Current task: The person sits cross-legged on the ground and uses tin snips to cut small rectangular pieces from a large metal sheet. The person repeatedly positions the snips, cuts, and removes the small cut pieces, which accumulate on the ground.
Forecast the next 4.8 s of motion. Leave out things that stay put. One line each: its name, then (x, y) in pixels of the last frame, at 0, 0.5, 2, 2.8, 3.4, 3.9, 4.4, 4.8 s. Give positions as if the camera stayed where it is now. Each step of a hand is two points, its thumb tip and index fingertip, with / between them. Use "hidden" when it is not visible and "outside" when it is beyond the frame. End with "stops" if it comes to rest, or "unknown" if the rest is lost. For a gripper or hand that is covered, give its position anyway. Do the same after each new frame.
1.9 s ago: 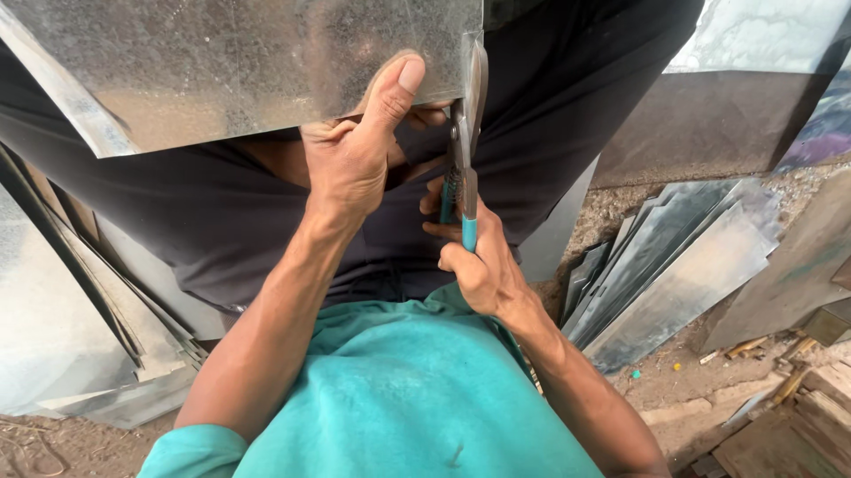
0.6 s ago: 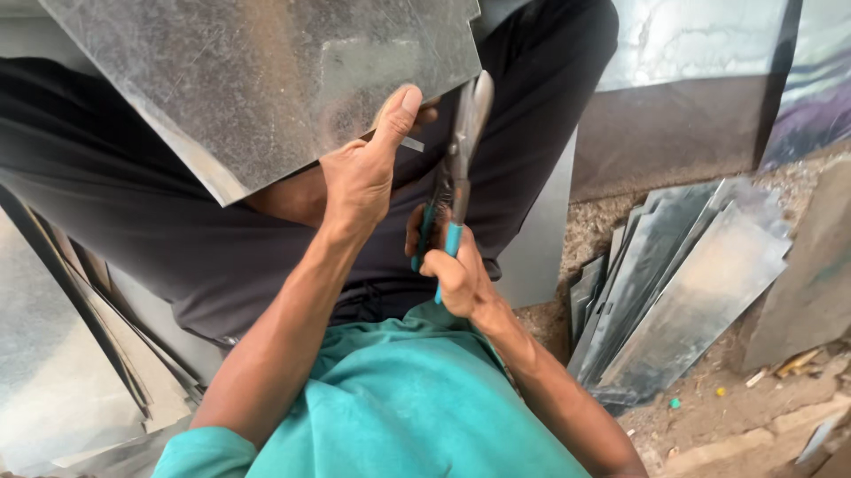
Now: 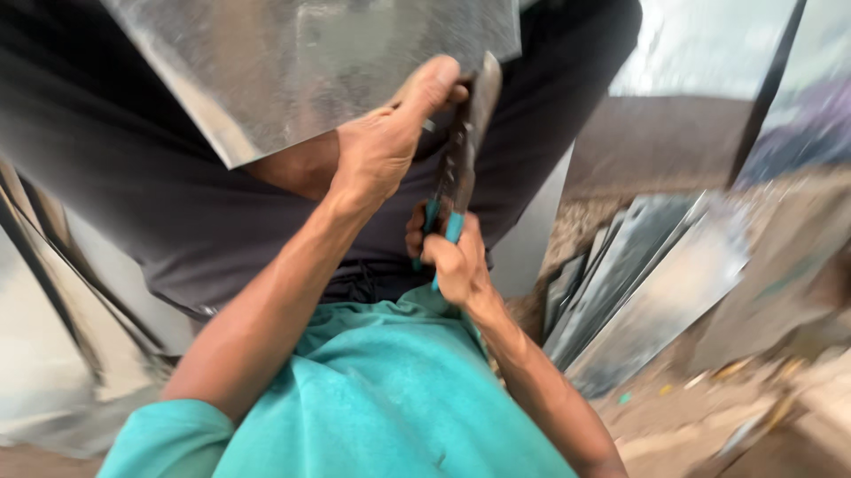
tin snips with teal handles: (459, 166) (340, 152) (352, 185) (464, 182) (378, 127) (371, 92) (490, 192) (459, 169)
galvanized metal sheet: (312, 60) (165, 14) (345, 11) outside outside outside outside outside
left hand: (434, 76)/(438, 64) (192, 141)/(109, 73) (233, 150)/(211, 152) (359, 34)/(371, 31) (171, 77)/(160, 47) (165, 90)/(117, 99) outside (299, 59)/(316, 40)
right hand: (431, 247)/(417, 231) (400, 230)/(360, 194) (398, 260)/(376, 234) (472, 246)/(461, 242) (435, 199)/(407, 169) (446, 127)/(443, 131) (497, 241)/(499, 241) (477, 251)/(458, 228)

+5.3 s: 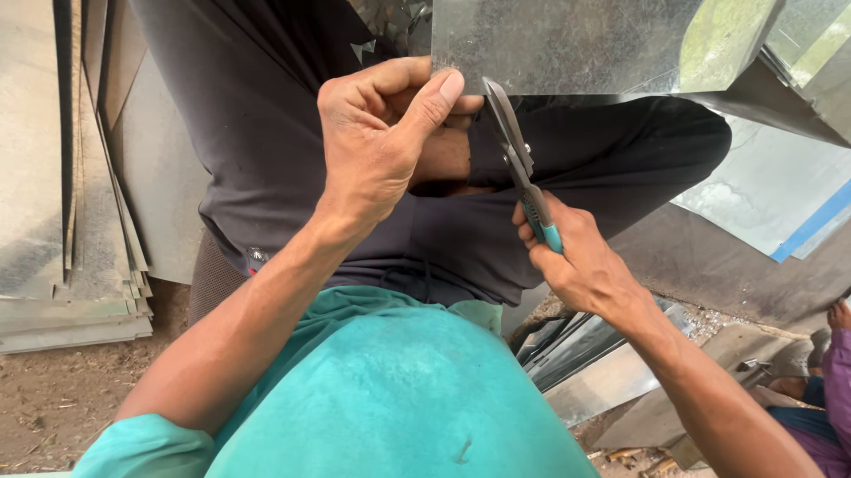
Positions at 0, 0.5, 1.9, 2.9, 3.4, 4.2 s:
tin snips with teal handles: (521, 170) (528, 173) (530, 228) (493, 158) (550, 216) (542, 211)
galvanized metal sheet: (592, 40) (598, 62) (521, 35) outside (506, 7) outside
left hand: (451, 85)/(460, 77) outside/(428, 26) (462, 65)/(439, 39) (415, 112)/(404, 30) (499, 76)/(488, 80) (601, 130)/(589, 126)
right hand: (539, 249)/(522, 225) (554, 245)/(543, 232) (524, 302)/(499, 245) (515, 235)/(501, 222) (512, 275)/(499, 256) (546, 257)/(550, 246)

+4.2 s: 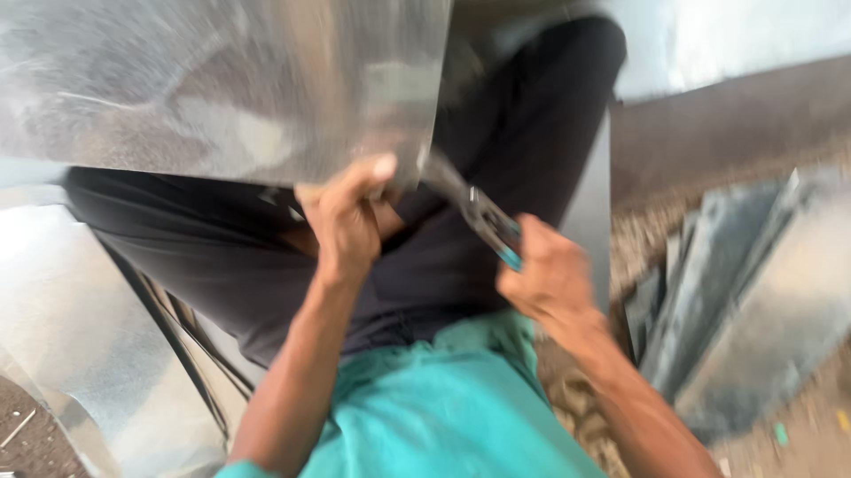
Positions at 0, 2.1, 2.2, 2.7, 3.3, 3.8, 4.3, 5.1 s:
tin snips with teal handles: (476, 210) (452, 206) (447, 208) (344, 234) (351, 216) (439, 210) (436, 202) (467, 217)
galvanized metal sheet: (239, 80) (156, 386) stops
galvanized metal sheet: hidden hidden (97, 30) (170, 110) (210, 125) (238, 191) (242, 190) (141, 225)
right hand: (507, 247)/(508, 234) (487, 260)/(487, 245) (474, 265)/(471, 254) (384, 305)/(359, 279) (388, 276)/(388, 274) (444, 299)/(418, 246) (437, 281)/(429, 269) (466, 285)/(456, 279)

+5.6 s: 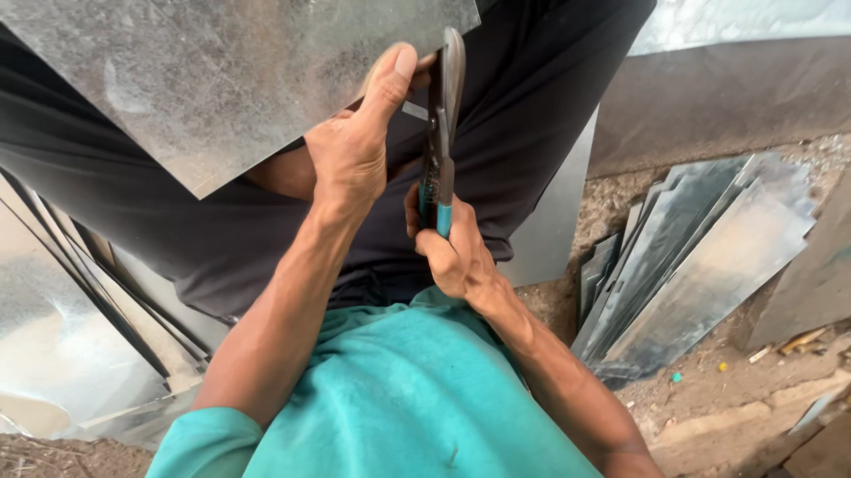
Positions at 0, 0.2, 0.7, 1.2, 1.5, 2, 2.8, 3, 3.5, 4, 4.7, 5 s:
tin snips with teal handles: (441, 139) (441, 137) (389, 176) (274, 142) (394, 119) (371, 181) (426, 168) (465, 177) (409, 165) (400, 123) (484, 160) (439, 162)
galvanized metal sheet: (233, 69) (232, 74) (95, 81) (33, 37) outside (237, 2) outside outside outside outside outside outside
left hand: (404, 77)/(404, 53) (402, 76)/(404, 56) (87, 114)/(84, 116) (113, 166)/(14, 117) (254, 142)/(206, 75) (126, 143)/(104, 121) outside (315, 20)/(330, 12) (224, 134)/(204, 104) (239, 164)/(199, 174) (180, 70)/(227, 68) (267, 90)/(263, 60)
right hand: (429, 240)/(415, 216) (427, 236)/(416, 222) (425, 247)/(392, 207) (354, 211)/(321, 185) (454, 197)/(437, 177) (425, 265)/(393, 223) (466, 238)/(464, 234) (479, 239)/(479, 237) (464, 226)/(436, 195) (475, 149)/(469, 146) (507, 228)/(504, 228) (479, 235)/(455, 208)

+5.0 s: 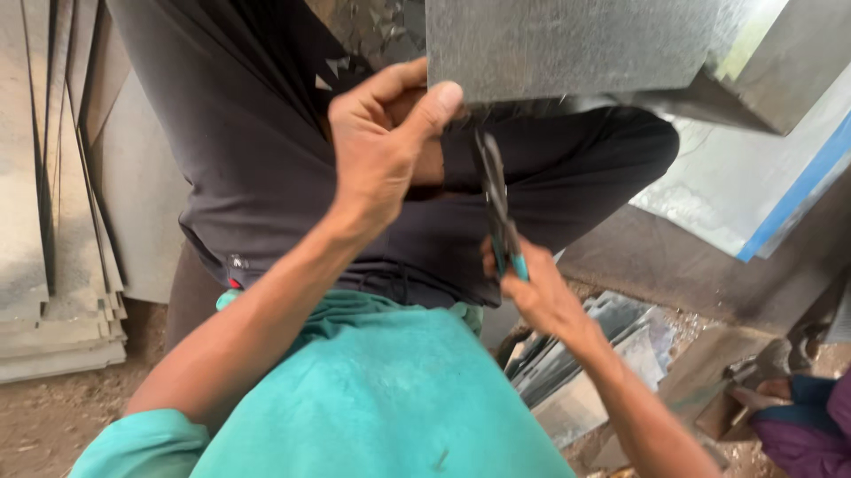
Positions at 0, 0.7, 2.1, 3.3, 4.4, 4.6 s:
tin snips with teal handles: (499, 212) (505, 173) (516, 243) (452, 185) (536, 247) (539, 243)
galvanized metal sheet: (572, 42) (577, 71) (554, 60) (531, 13) (628, 119) (621, 113)
left hand: (459, 99)/(458, 77) (433, 11)/(404, 65) (571, 134)/(565, 127) (413, 118)/(402, 62) (576, 191)/(565, 201) (579, 190)/(568, 199)
right hand: (508, 281)/(491, 253) (535, 232)/(526, 229) (487, 301)/(473, 276) (469, 262)/(463, 246) (491, 297)/(490, 255) (492, 293)/(489, 258)

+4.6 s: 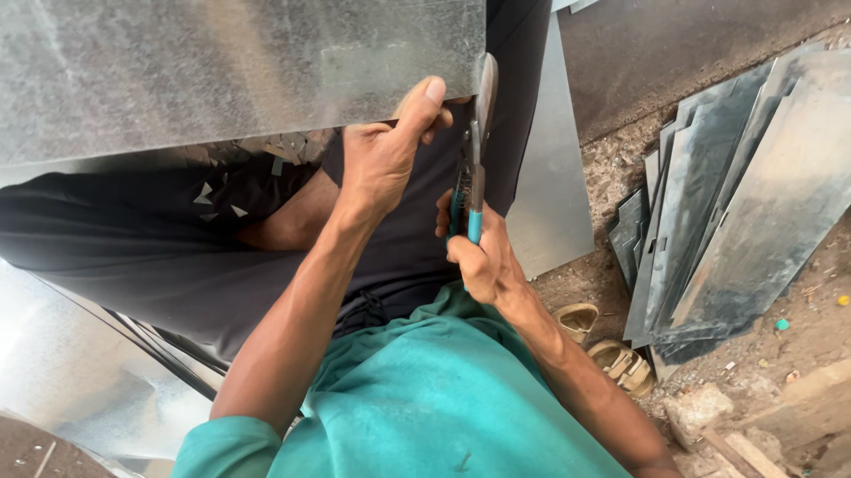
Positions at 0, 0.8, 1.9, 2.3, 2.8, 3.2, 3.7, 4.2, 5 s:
tin snips with teal handles: (473, 157) (435, 171) (407, 138) (398, 124) (424, 125) (424, 131) (412, 134) (415, 130) (413, 124)
galvanized metal sheet: (253, 66) (63, 93) (18, 63) outside outside stops
left hand: (434, 89)/(447, 98) (345, 132)/(328, 121) (11, 91)/(45, 120) outside (124, 325)/(125, 321) (347, 163)/(351, 135) (209, 189)/(155, 134) (168, 158)/(138, 124) (163, 134)/(165, 96)
right hand: (456, 247)/(440, 211) (464, 226)/(461, 212) (427, 201)/(422, 189) (422, 186)/(415, 177) (433, 193)/(424, 179) (431, 201)/(416, 185) (420, 200)/(409, 187) (421, 196)/(409, 184) (420, 190)/(410, 177)

